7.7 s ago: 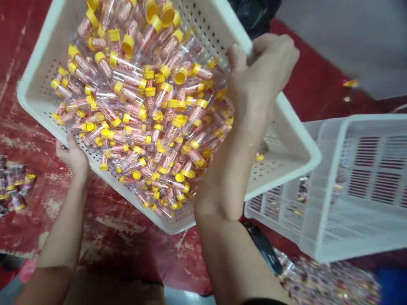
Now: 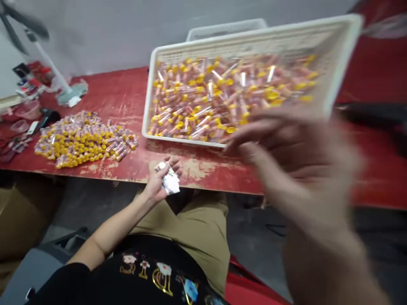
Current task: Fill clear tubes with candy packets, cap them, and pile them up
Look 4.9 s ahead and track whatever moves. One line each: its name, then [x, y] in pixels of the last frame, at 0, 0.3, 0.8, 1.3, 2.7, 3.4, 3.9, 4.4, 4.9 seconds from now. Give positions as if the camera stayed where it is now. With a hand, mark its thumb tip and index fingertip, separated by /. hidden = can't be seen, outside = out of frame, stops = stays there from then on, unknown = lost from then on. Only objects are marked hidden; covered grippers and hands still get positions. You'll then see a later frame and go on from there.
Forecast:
bunch of printed plastic sleeves: [169, 179] [166, 184] [144, 178] [125, 172] [147, 194] [132, 182] [133, 184] [141, 182] [136, 174]
clear tube with yellow cap: hidden hidden hidden hidden [158, 189] [139, 172] [134, 158] stops
left hand: [169, 166]/[168, 160] [168, 166]/[169, 163] [154, 171]/[152, 174] [127, 159]/[132, 169] [161, 188]/[156, 180] [135, 170]/[134, 168] [134, 172]/[132, 171] [140, 166]/[141, 170] [138, 158]/[137, 163]

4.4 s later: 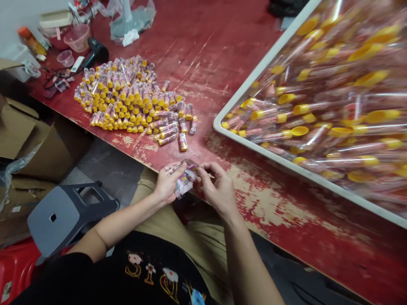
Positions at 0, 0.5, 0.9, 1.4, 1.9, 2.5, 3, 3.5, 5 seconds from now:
shallow white tray of candy tubes: [331, 106] [331, 106] [331, 106] [331, 106] [331, 106] [331, 106] [331, 106] [331, 106] outside
bunch of printed plastic sleeves: [181, 180] [179, 168] [183, 174] [186, 186] [187, 193] [188, 198] [191, 205] [185, 191] [204, 115]
clear tube with yellow cap: hidden hidden [238, 172] [237, 193] [230, 207] [234, 209] [210, 197] [202, 172] [167, 114]
left hand: [192, 162]/[187, 163] [194, 149]/[186, 153] [193, 152]/[189, 157] [198, 159]/[194, 170] [200, 167]/[196, 176] [208, 179]/[201, 182] [217, 199]/[205, 178] [193, 169]/[191, 166] [224, 108]/[218, 106]
right hand: [195, 168]/[196, 172] [258, 115]/[254, 111] [241, 175]/[251, 163] [234, 203]/[248, 194] [230, 218]/[250, 213] [235, 222]/[254, 215] [215, 213]/[220, 205] [210, 178]/[210, 173] unknown

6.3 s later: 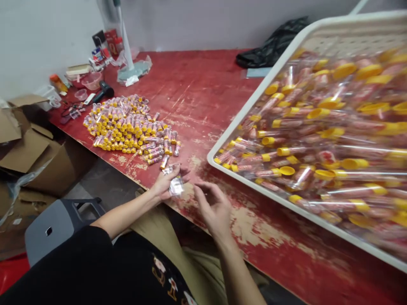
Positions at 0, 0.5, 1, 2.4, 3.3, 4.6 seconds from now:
bunch of printed plastic sleeves: [174, 183] [157, 178] [169, 179] [174, 213] [170, 194] [173, 201]
clear tube with yellow cap: hidden hidden hidden [192, 204] [189, 164] [191, 137]
left hand: [181, 165]/[183, 165] [167, 164]/[170, 168] [175, 166]/[175, 177] [194, 202]/[193, 206] [178, 177]/[174, 175] [183, 178]/[178, 186]
right hand: [194, 187]/[194, 185] [175, 172]/[176, 178] [226, 157]/[225, 159] [197, 223]/[201, 209] [194, 168]/[192, 164] [197, 189]/[198, 187]

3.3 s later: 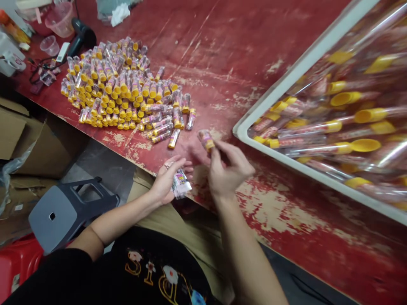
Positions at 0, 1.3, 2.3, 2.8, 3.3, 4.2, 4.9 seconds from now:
bunch of printed plastic sleeves: [180, 181] [187, 194] [205, 205] [203, 171] [203, 170] [201, 257] hidden
clear tube with yellow cap: [207, 141] [211, 100] stops
clear tube with yellow cap: hidden [230, 181] [226, 197] [222, 165] [221, 163] [222, 257] [219, 295]
left hand: [191, 161]/[184, 156] [203, 165]/[192, 173] [232, 179]/[219, 182] [228, 151]/[212, 153] [226, 152]/[209, 153] [255, 275]/[245, 270] outside
right hand: [213, 146]/[208, 141] [224, 179]/[221, 173] [254, 251]/[255, 237] outside/[217, 292] outside outside outside

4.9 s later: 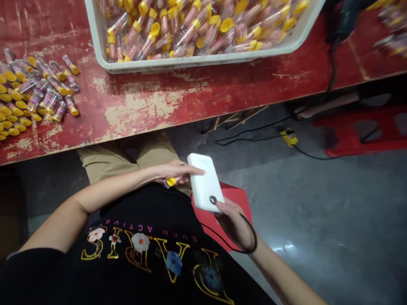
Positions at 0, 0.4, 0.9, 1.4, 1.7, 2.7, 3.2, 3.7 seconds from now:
bunch of printed plastic sleeves: hidden hidden hidden hidden hidden [160, 166] [160, 159] [127, 138]
clear tube with yellow cap: [173, 180] [148, 174] [152, 175] [152, 177] [150, 175] [165, 157] [163, 151] [122, 126]
white power bank: [205, 182] [166, 159] [168, 167] [169, 170] [169, 168] [232, 206] [223, 219] hidden
black charging cable: [252, 241] [216, 215] [193, 210] [193, 211] [193, 209] [212, 234] hidden hidden
left hand: [206, 172]/[186, 179] [162, 151]/[160, 161] [165, 158]/[162, 166] [168, 162]/[163, 169] [166, 161]/[164, 167] [176, 144]/[178, 152] [158, 133]/[164, 136] [108, 112]/[120, 110]
right hand: [213, 203]/[201, 201] [193, 189]/[194, 186] [184, 192]/[179, 187] [186, 199]/[178, 191] [183, 194]/[175, 189] [231, 207]/[225, 209] [206, 172]/[208, 166] [132, 134]/[125, 125]

